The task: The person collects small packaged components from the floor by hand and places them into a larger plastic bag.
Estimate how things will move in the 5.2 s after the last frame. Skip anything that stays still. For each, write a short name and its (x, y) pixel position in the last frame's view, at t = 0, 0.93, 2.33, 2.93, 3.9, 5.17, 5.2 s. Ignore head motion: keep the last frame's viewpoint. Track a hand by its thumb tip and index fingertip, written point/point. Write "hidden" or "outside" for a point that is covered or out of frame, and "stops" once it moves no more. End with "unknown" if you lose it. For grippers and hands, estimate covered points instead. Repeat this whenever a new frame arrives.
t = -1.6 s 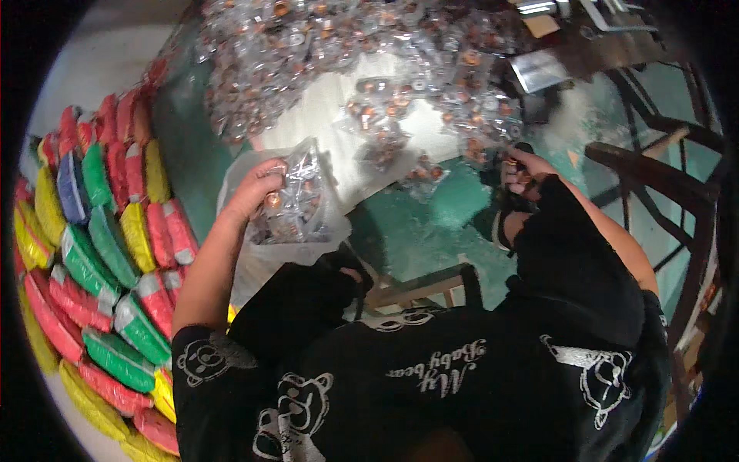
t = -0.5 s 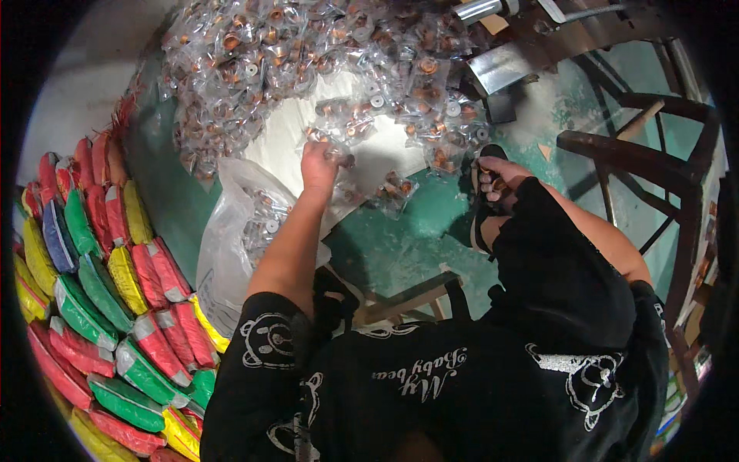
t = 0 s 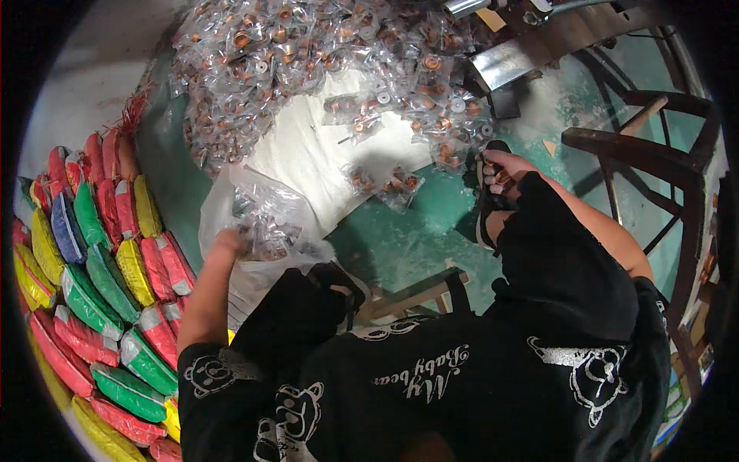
large translucent plastic bag: (263, 237) (246, 224) stops
handful of copper fittings: (493, 173) hidden (599, 241) (554, 170) (496, 177) stops
left hand: (245, 239)/(240, 237) (354, 155)/(355, 163) unknown
right hand: (486, 154)/(483, 160) (472, 164)/(465, 167) (611, 218)/(602, 226) (549, 147)/(547, 158) (487, 162)/(491, 172) (496, 162)/(496, 168) (495, 162)/(495, 168)

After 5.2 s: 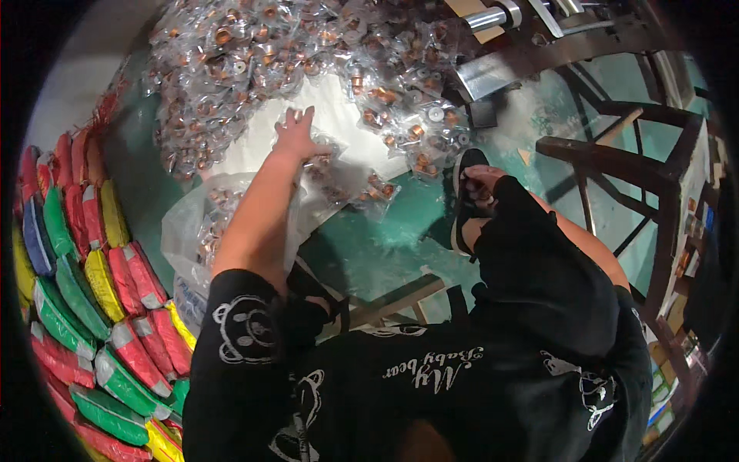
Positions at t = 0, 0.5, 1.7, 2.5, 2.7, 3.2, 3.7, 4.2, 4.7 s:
small clear packet of components: (323, 148) (309, 143) (338, 151) hidden hidden hidden hidden hidden hidden
handful of copper fittings: (473, 186) (478, 187) (476, 165) (520, 250) (550, 338) (376, 302) (376, 319) (386, 365) (351, 335)
left hand: (321, 154)/(314, 113) (311, 152)/(303, 134) (341, 182)/(345, 149) (331, 207)/(336, 148) (502, 379)/(537, 265) (373, 326)/(400, 254) (380, 339)/(397, 283) (396, 381)/(438, 321) (371, 374)/(382, 285)
right hand: (472, 170)/(471, 176) (472, 173)/(472, 180) (491, 138)/(463, 137) (604, 155)/(567, 121) (566, 355)/(595, 292) (683, 239)/(681, 229) (683, 236)/(685, 231) (405, 273)/(395, 239) (405, 302)/(402, 251)

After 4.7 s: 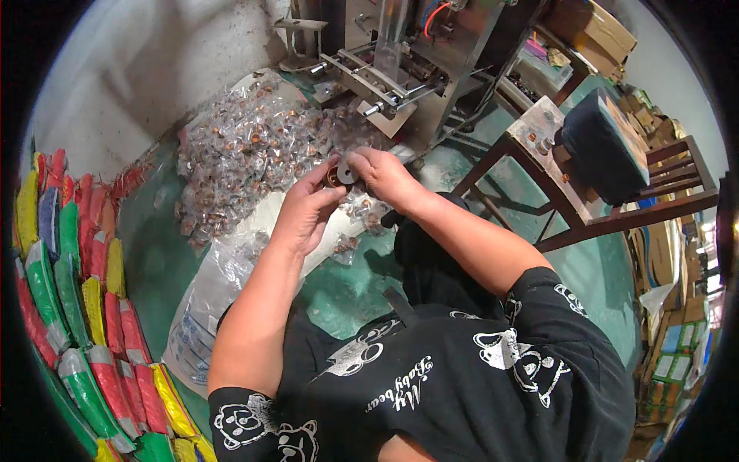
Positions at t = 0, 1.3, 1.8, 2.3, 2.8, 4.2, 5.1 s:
large translucent plastic bag: (214, 306) (214, 306) (214, 306) (214, 306) (214, 306) (226, 301) (232, 282)
white plastic fitting: (345, 173) (334, 177) (543, 151) (548, 161) (548, 160) (548, 160) hidden
left hand: (343, 193)/(342, 162) (330, 170)/(327, 149) (328, 196)/(328, 182) (331, 214)/(331, 195) (324, 214)/(326, 198) (222, 268)/(209, 254) (237, 280)/(216, 258)
right hand: (349, 158)/(349, 168) (333, 181)/(331, 192) (536, 149)/(534, 152) (550, 157)/(548, 162) (564, 167)/(563, 166) (382, 189)/(375, 172) (314, 193)/(318, 191)

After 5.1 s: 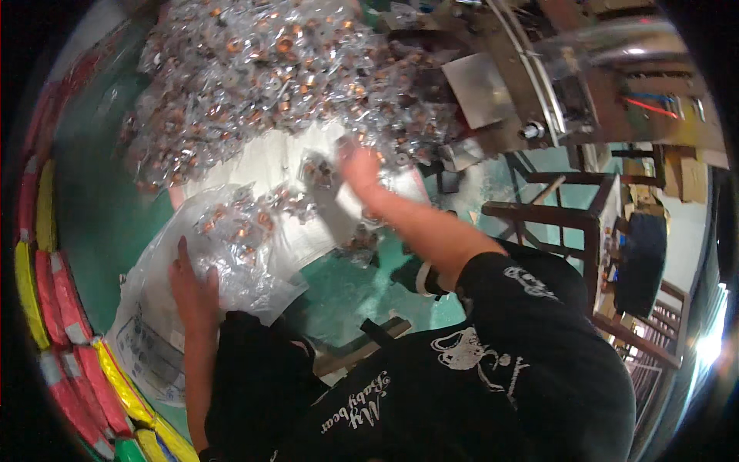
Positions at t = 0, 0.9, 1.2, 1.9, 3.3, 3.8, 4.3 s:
large translucent plastic bag: (208, 289) (194, 279) (194, 285) (184, 300) (173, 313) (173, 315) (169, 319)
left hand: (211, 276)/(179, 243) (229, 269)/(225, 240) (211, 273)/(204, 246) (199, 314)/(187, 284) (193, 291)/(189, 268) (196, 292)/(191, 270) (181, 297)/(173, 276)
right hand: (342, 152)/(346, 147) (424, 96)/(422, 104) (358, 121)/(358, 122) (258, 217)/(266, 185) (294, 227)/(273, 215) (289, 222)/(279, 208) (195, 263)/(199, 258)

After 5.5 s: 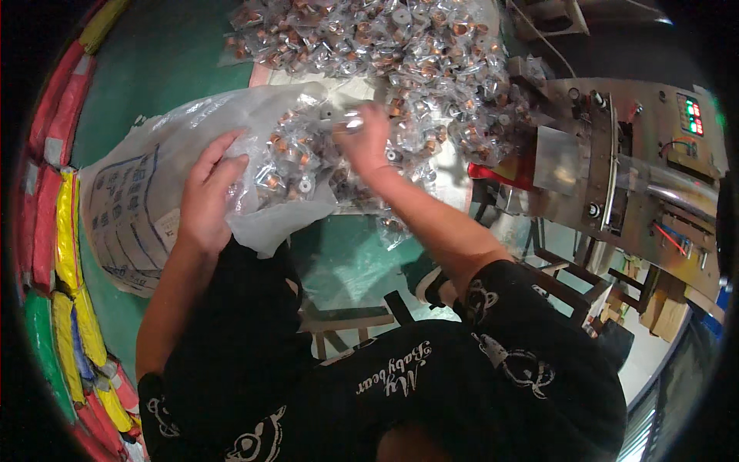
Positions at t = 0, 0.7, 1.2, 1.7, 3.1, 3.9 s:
left hand: (241, 160)/(244, 137) (223, 159)/(231, 130) (232, 159)/(243, 132) (223, 164)/(228, 136) (115, 204)/(117, 154) (149, 194)/(163, 156)
right hand: (340, 125)/(351, 108) (339, 197)/(337, 146) (361, 137)/(366, 114) (343, 123)/(343, 98) (359, 121)/(359, 112) (342, 125)/(337, 120)

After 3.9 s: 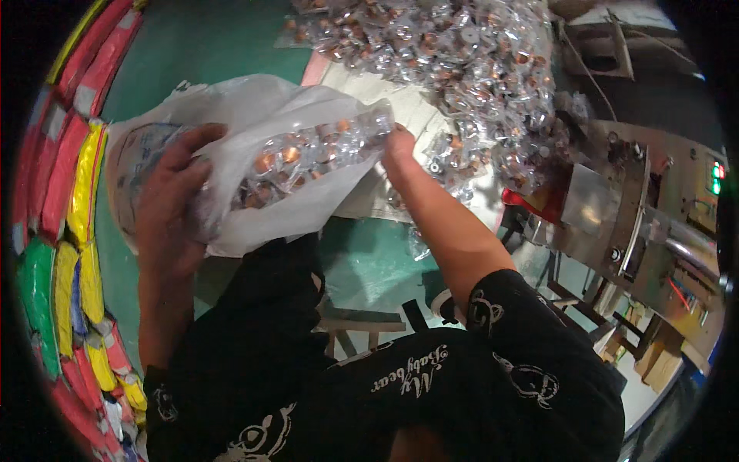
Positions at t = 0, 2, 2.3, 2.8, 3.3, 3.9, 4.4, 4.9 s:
large translucent plastic bag: (248, 167) (61, 238) (98, 235) (83, 360) (130, 280) (179, 269) (139, 267) (105, 289)

